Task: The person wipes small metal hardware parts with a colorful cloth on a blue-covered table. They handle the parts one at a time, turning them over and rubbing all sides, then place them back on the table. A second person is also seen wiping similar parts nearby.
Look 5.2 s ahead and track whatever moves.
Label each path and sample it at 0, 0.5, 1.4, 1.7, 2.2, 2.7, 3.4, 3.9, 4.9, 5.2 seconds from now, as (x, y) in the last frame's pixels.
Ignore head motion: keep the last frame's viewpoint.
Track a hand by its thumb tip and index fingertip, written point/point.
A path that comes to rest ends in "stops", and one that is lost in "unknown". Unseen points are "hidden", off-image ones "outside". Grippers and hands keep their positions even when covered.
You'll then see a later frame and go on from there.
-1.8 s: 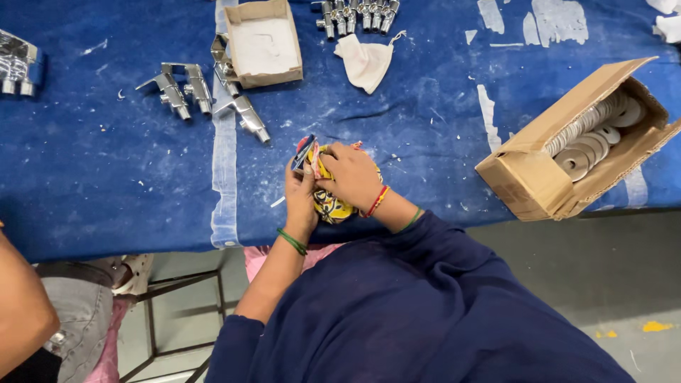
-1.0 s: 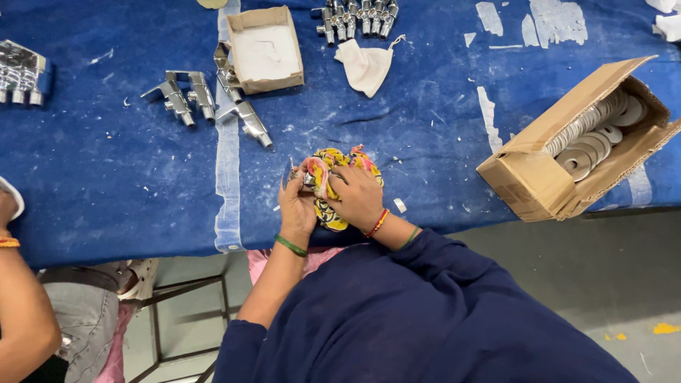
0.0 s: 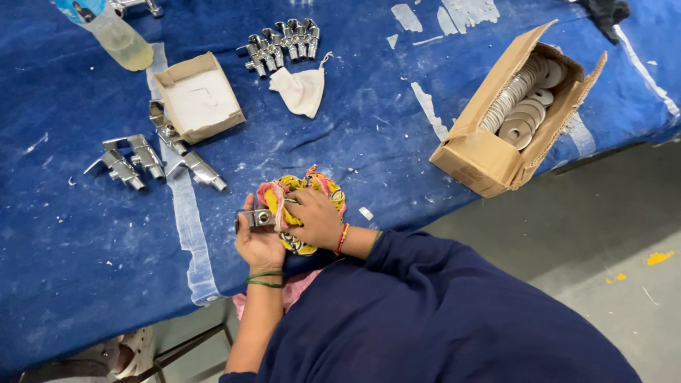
colorful yellow patterned cloth: (301, 207) (283, 210) (288, 204) (293, 207) (293, 206) (295, 216) (304, 207) (306, 210) (314, 189) (304, 187)
chrome tap with lever handle: (256, 219) hidden hidden (248, 217) (247, 223) (249, 211) (254, 212) (260, 208) (308, 229) (320, 230)
left hand: (238, 215)/(252, 195) (226, 213)/(254, 190) (239, 207)/(260, 187) (226, 218)/(255, 191) (231, 213)/(256, 193) (241, 216)/(242, 203) (229, 218)/(258, 195) (246, 208)/(263, 192) (328, 230)/(324, 220) (330, 237)/(325, 230)
right hand: (282, 227)/(280, 207) (264, 244)/(242, 209) (281, 241)/(249, 207) (278, 242)/(262, 211) (274, 256)/(265, 216) (267, 226)/(259, 199) (273, 226)/(276, 205) (278, 234)/(287, 211) (287, 214)/(275, 205) (281, 205)/(272, 191)

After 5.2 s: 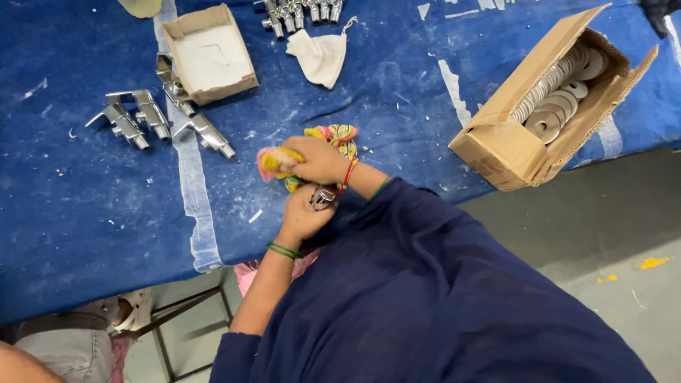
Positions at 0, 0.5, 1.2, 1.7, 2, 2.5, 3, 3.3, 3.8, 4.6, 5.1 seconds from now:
colorful yellow patterned cloth: (309, 152) (302, 154) (311, 156) (306, 159) (303, 156) (311, 153) (310, 154) (312, 149) (308, 146) (308, 135) (311, 137)
chrome tap with lever handle: (322, 198) (321, 198) (217, 224) (155, 231) (136, 229) (142, 227) (136, 231) (81, 180) (29, 156) outside outside
chrome tap with lever handle: (212, 135) (212, 135) (212, 135) (212, 135) (212, 135) (212, 135) (212, 135) (212, 135) (212, 135) (228, 138) (238, 139)
left hand: (333, 206)/(327, 199) (339, 210)/(334, 195) (198, 202)/(219, 168) (187, 207)/(158, 202) (165, 216)/(137, 213) (165, 227)/(153, 222) (161, 230)/(150, 229) (103, 188)/(91, 186) unknown
right hand: (284, 169)/(275, 154) (291, 164)/(278, 152) (300, 135)/(286, 119) (294, 137)/(282, 124) (292, 136)/(280, 122) (301, 135)/(291, 122) (301, 137)/(292, 122) (300, 135)/(294, 120) (305, 143)/(303, 124) (299, 127)/(294, 113) (293, 122)/(287, 109)

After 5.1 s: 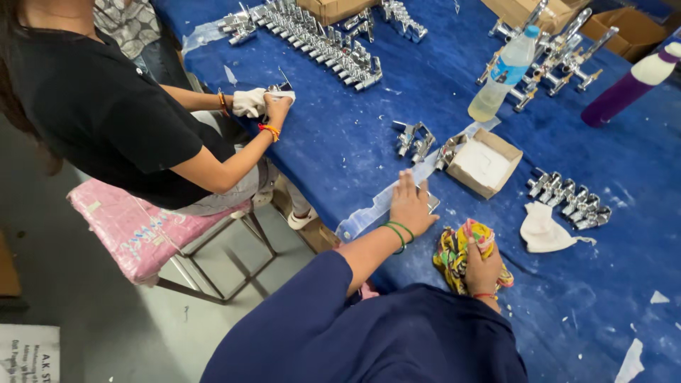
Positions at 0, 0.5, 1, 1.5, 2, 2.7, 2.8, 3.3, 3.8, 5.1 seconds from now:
colorful yellow patterned cloth: (466, 255) (475, 252) (455, 262) (456, 251) (456, 239) (448, 237) (452, 237) (452, 248) (450, 247) (458, 249)
chrome tap with lever handle: (432, 202) (444, 227) (437, 243) (430, 260) (440, 265) (436, 264) (436, 262) hidden hidden hidden
left hand: (436, 217)/(425, 186) (439, 239)/(437, 218) (453, 279)/(475, 259) (438, 275)/(448, 252) (439, 277)/(446, 262) (434, 273)/(449, 260) (433, 274)/(444, 262) (436, 279)/(449, 264) (439, 280)/(452, 270) (421, 207)/(443, 215)
right hand: (470, 237)/(475, 226) (510, 241)/(500, 223) (436, 258)/(442, 236) (435, 244)/(436, 220) (446, 225)/(447, 211) (437, 225)/(441, 204) (443, 228)/(450, 207) (425, 243)/(432, 216) (427, 253)/(431, 225) (434, 217)/(439, 208)

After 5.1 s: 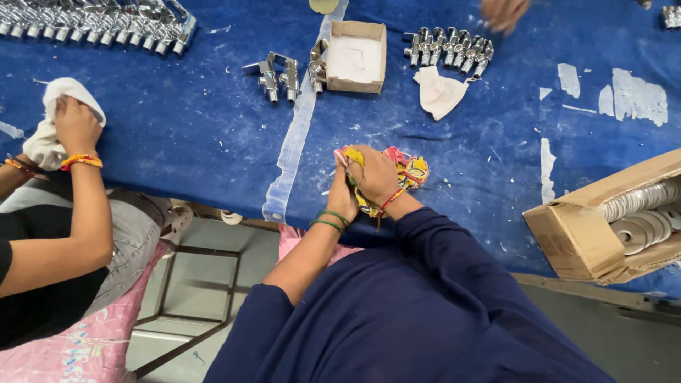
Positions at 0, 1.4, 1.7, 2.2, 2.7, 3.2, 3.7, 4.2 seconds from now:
colorful yellow patterned cloth: (388, 176) (390, 180) (387, 173) (389, 166) (367, 168) (381, 172) (381, 176) (370, 165)
chrome tap with lever handle: hidden (345, 175) (336, 162) (340, 174) (332, 173) (325, 171) (319, 170) hidden
left hand: (336, 158)/(360, 151) (322, 159)/(351, 146) (322, 155)/(344, 149) (312, 150)/(346, 158) (317, 162)/(329, 153) (317, 159)/(333, 149) (300, 159)/(316, 145) (298, 162)/(323, 148)
right hand: (351, 161)/(350, 150) (366, 196)/(364, 171) (351, 185)/(359, 164) (360, 157)/(361, 154) (333, 171)/(327, 152) (338, 178)/(351, 162) (353, 194)/(356, 178) (328, 175)/(327, 147)

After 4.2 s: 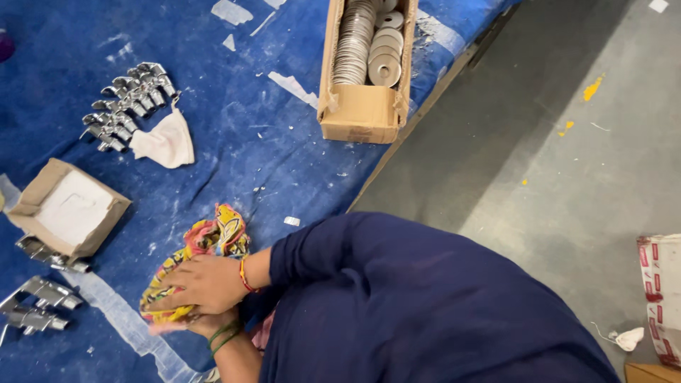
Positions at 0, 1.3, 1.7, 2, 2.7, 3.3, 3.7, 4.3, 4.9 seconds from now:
colorful yellow patterned cloth: (200, 261) (216, 242) (221, 242) (212, 250) (222, 236) (238, 229) (223, 241) (215, 270) (223, 249)
chrome tap with lever handle: hidden (183, 294) (190, 295) (184, 290) (175, 281) (202, 277) hidden hidden hidden
left hand: (165, 309)/(170, 272) (153, 312)/(163, 268) (156, 311)/(165, 268) (146, 316)/(167, 268) (162, 294)/(179, 264) (162, 292)/(187, 259) (256, 254)/(232, 242) (265, 258)/(253, 248) (274, 249)/(259, 238)
right hand: (178, 314)/(144, 308) (198, 297)/(181, 277) (194, 288)/(184, 275) (215, 282)/(178, 285) (202, 286)/(192, 265) (229, 258)/(212, 245) (203, 286)/(186, 277) (222, 323)/(167, 310) (207, 256)/(182, 228)

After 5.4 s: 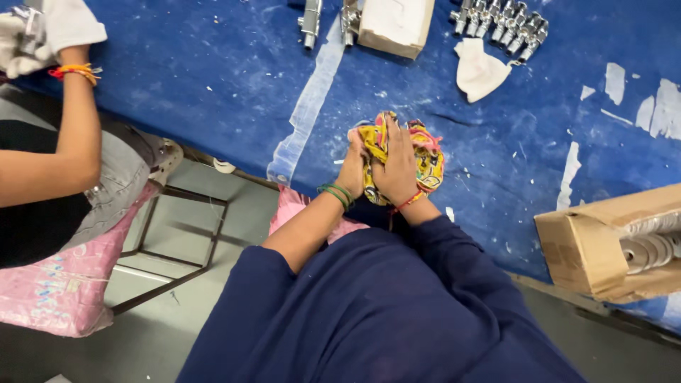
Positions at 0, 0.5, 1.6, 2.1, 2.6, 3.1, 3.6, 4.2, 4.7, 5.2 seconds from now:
colorful yellow patterned cloth: (399, 157) (397, 160) (448, 163) (430, 157) (422, 171) (433, 170) (407, 142) (411, 143) (404, 135) (400, 134)
chrome tap with lever handle: hidden (359, 141) hidden (380, 145) (385, 176) (395, 160) (387, 162) (378, 164) (388, 172) (368, 153)
left hand: (352, 131)/(382, 126) (342, 129)/(371, 118) (420, 195)/(427, 172) (370, 132)/(383, 133) (396, 140)/(401, 172) (406, 157)/(400, 164) (378, 145)/(385, 134) (384, 139)/(394, 162) (400, 167)/(410, 151) (367, 149)/(378, 129)
right hand: (374, 151)/(391, 116) (374, 144)/(381, 140) (407, 170)/(407, 148) (407, 156)/(409, 133) (395, 158)/(390, 137) (415, 152)/(413, 138) (371, 151)/(384, 128) (397, 153)/(394, 142) (398, 155)/(404, 134) (397, 137)/(404, 121)

